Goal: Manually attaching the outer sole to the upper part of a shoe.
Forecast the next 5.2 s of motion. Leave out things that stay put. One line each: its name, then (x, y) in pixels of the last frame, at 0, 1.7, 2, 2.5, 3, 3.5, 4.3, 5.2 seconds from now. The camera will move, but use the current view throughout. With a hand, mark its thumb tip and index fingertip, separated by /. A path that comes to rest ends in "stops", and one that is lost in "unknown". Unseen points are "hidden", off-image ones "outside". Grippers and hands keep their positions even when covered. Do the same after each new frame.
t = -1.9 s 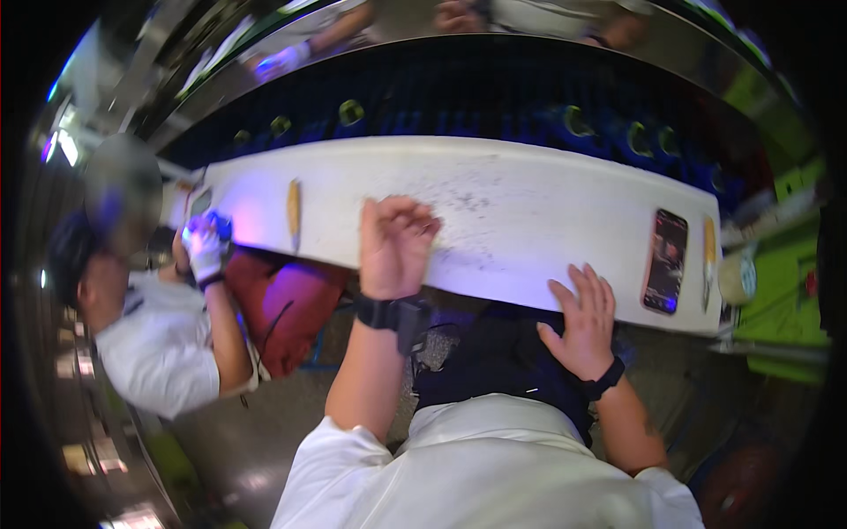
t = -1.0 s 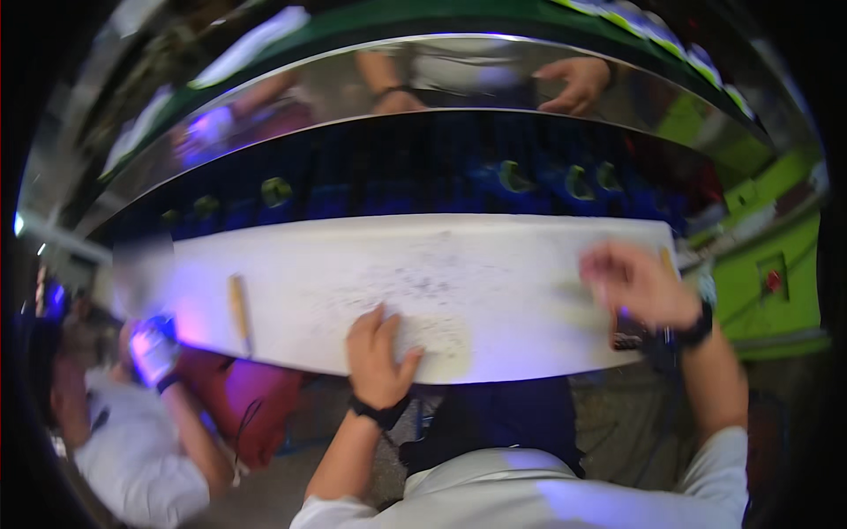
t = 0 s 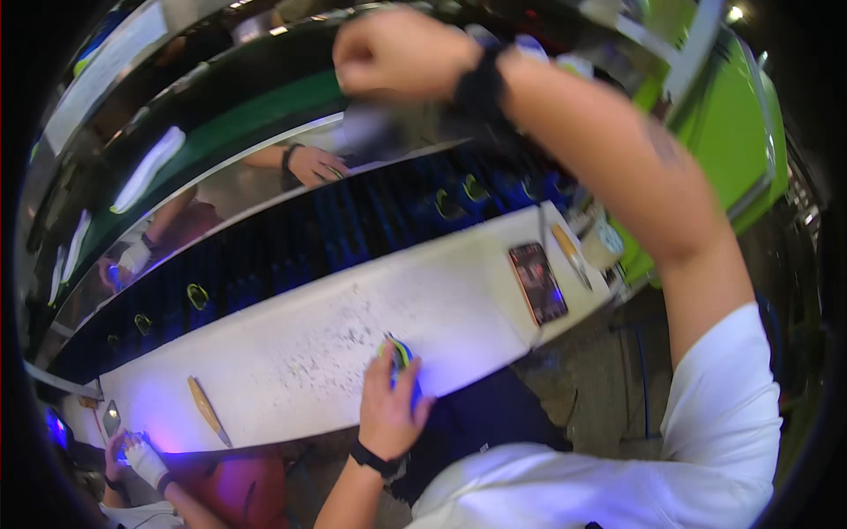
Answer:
blue shoe upper with green laces: (402, 370) (444, 373) (439, 378) (445, 370) (460, 397) (460, 409) (470, 392) (492, 360)
white and neon green sole: hidden (477, 402) (485, 398) (481, 397) (494, 426) (490, 444) (503, 418) (514, 373)
left hand: (424, 399)/(416, 360) (441, 403)/(412, 375) (449, 394)/(425, 367) (465, 414)/(442, 406) (482, 440)/(459, 434) (482, 453)/(459, 451) (494, 428)/(476, 432) (497, 393)/(480, 387)
right hand: (351, 75)/(345, 65) (478, 401)/(475, 395) (481, 396)/(480, 393) (481, 403)/(480, 394) (499, 441)/(504, 412) (494, 453)/(506, 423) (511, 417)/(497, 383) (516, 368)/(517, 344)

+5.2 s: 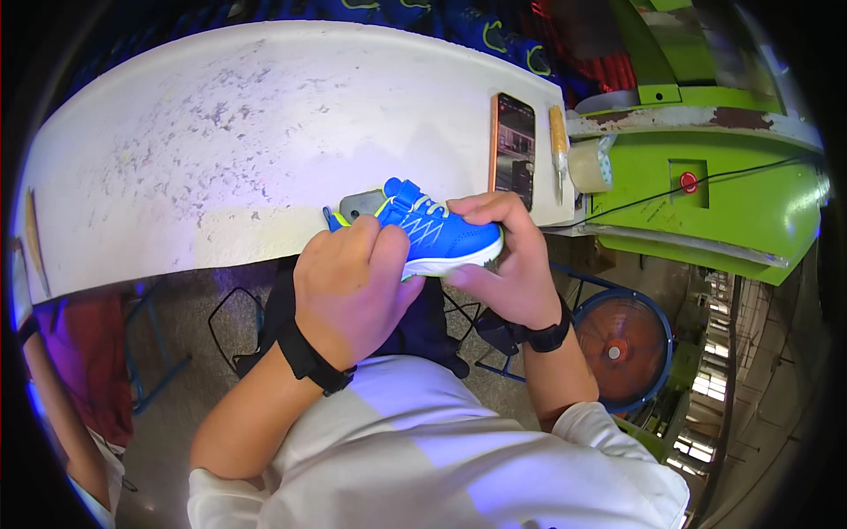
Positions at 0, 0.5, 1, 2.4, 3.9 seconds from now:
blue shoe upper with green laces: (417, 227) (382, 223) (323, 299) (359, 176) (332, 166)
white and neon green sole: (447, 263) (390, 266) (350, 350) (418, 180) (378, 148)
left hand: (407, 281)/(389, 265) (401, 299)/(372, 217) (393, 408)/(312, 333) (373, 248)/(329, 112) (360, 233)/(314, 154)
right hand: (453, 257)/(467, 221) (601, 198)/(473, 174) (339, 330)/(361, 289) (470, 86)/(375, 111) (433, 58)/(346, 36)

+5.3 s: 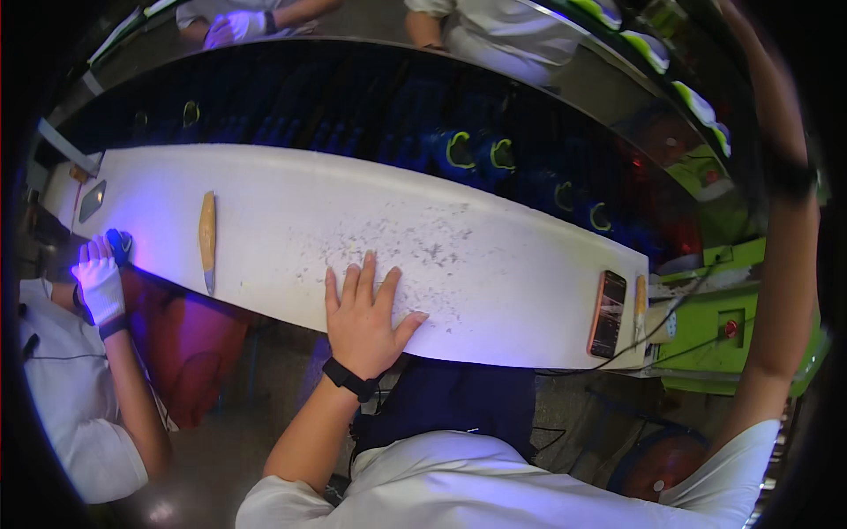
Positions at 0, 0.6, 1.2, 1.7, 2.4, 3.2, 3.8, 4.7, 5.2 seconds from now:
blue shoe upper with green laces: (499, 151) (480, 142) (456, 317) (427, 320) (538, 350) (526, 377) (517, 385) (553, 364) (562, 355)
white and neon green sole: hidden hidden outside outside (547, 393) (529, 419) (521, 429) (557, 399) (563, 379)
left hand: (419, 314)/(392, 273) (416, 319)/(390, 284) (451, 355)/(473, 314) (386, 363)/(421, 341) (532, 361)/(518, 319) (514, 431)/(496, 413) (507, 435)/(491, 424) (536, 406)/(526, 392) (538, 386)/(539, 363)

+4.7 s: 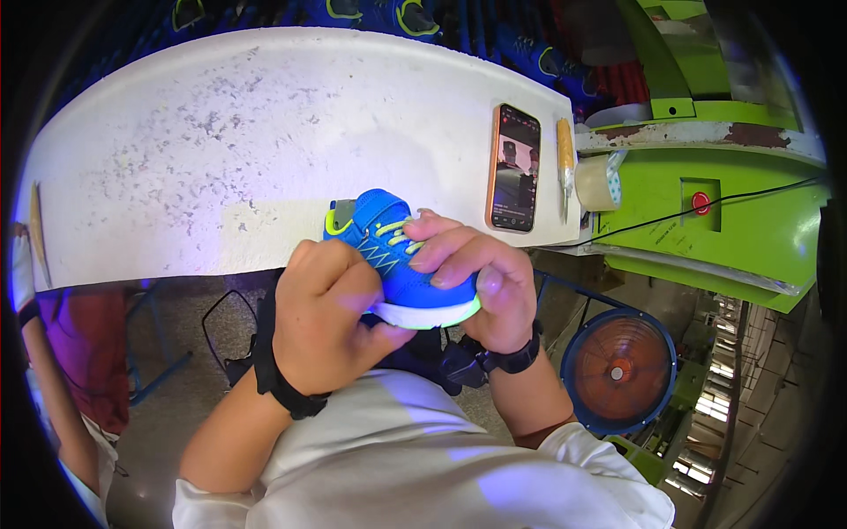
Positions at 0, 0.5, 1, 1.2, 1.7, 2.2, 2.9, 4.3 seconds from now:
blue shoe upper with green laces: (394, 251) (425, 232) (407, 233) (377, 248) (310, 292) (323, 295) (302, 269) (203, 233)
white and neon green sole: (421, 315) (441, 271) (421, 284) (396, 295) (328, 349) (328, 361) (300, 338) (244, 211)
left hand: (405, 320)/(372, 304) (412, 284)/(396, 249) (391, 288)/(366, 263) (371, 297)/(338, 269) (346, 407)/(276, 321) (351, 416)/(280, 340) (333, 377)/(281, 296) (256, 305)/(221, 224)
right hand: (487, 280)/(435, 289) (465, 268)/(477, 234) (479, 263)/(433, 248) (491, 260)/(389, 260) (324, 341)/(358, 303) (324, 349)/(363, 328) (316, 307)/(343, 291) (201, 298)/(182, 165)

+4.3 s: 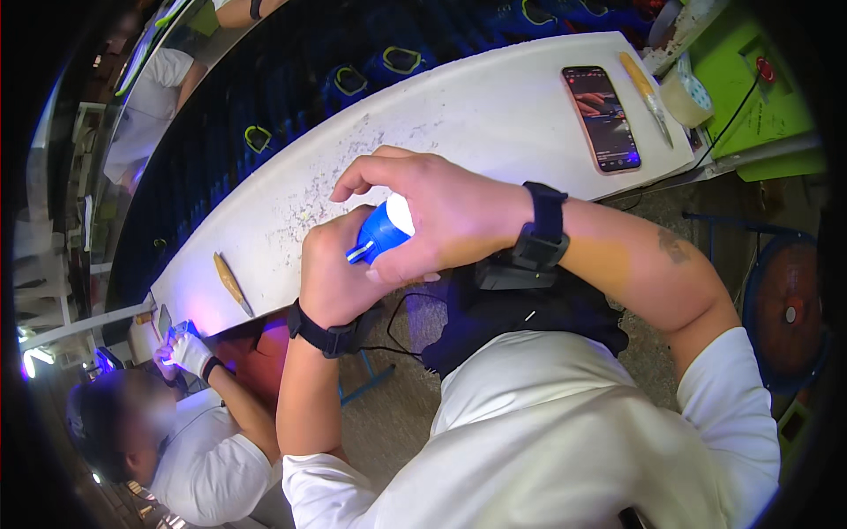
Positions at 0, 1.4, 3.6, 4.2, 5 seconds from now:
blue shoe upper with green laces: (379, 234) (406, 177) hidden hidden hidden
white and neon green sole: (401, 214) (441, 172) hidden hidden hidden
blue shoe upper with green laces: hidden hidden (325, 91) (286, 203) (383, 250)
left hand: (427, 276)/(391, 230) (438, 211)/(414, 173) (366, 241)/(328, 223) (367, 251)/(304, 218) (433, 250)/(373, 231)
right hand: (382, 266)/(352, 199) (381, 128)/(369, 143) (343, 75)/(351, 55) (297, 147)/(265, 126) unknown

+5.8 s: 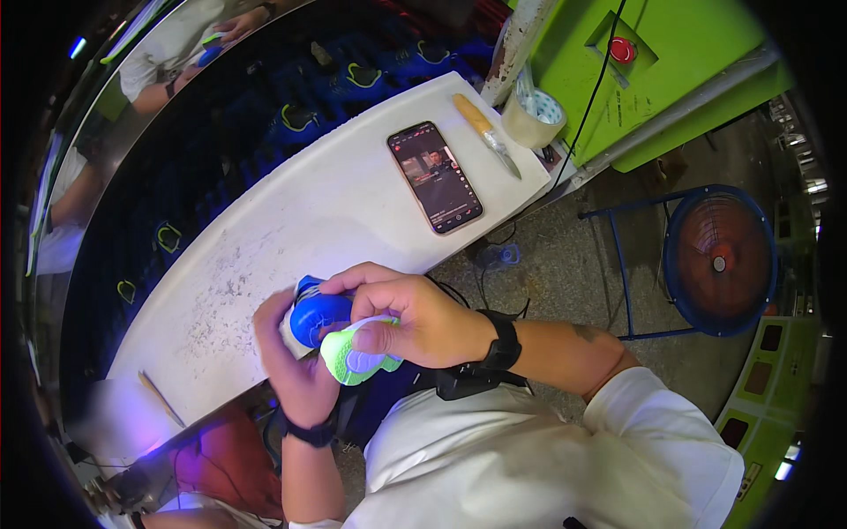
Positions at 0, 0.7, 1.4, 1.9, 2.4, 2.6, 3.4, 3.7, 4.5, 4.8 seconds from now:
blue shoe upper with green laces: (318, 315) (333, 333) (341, 349) (334, 322) (367, 287) (374, 277) (322, 352) (323, 346) (314, 350) (306, 351)
white and neon green sole: (360, 350) (377, 365) (380, 392) (408, 345) (428, 302) (430, 282) (344, 376) (347, 367) (328, 371) (322, 357)
left hand: (332, 322)/(295, 308) (381, 389)/(344, 381) (385, 400)/(345, 402) (401, 359)/(365, 363) (401, 324)/(370, 320) (406, 308)/(376, 304) (341, 413)/(298, 378) (351, 405)/(302, 374) (354, 405)/(302, 370) (340, 400)/(290, 368)
right hand: (351, 350)/(360, 338) (379, 379)/(383, 341) (388, 394)/(396, 367) (384, 337)/(358, 308) (428, 250)/(406, 263) (411, 285)/(410, 248) (361, 378)/(359, 335) (348, 384)/(355, 341) (351, 372)/(353, 345) (340, 365)/(340, 338)

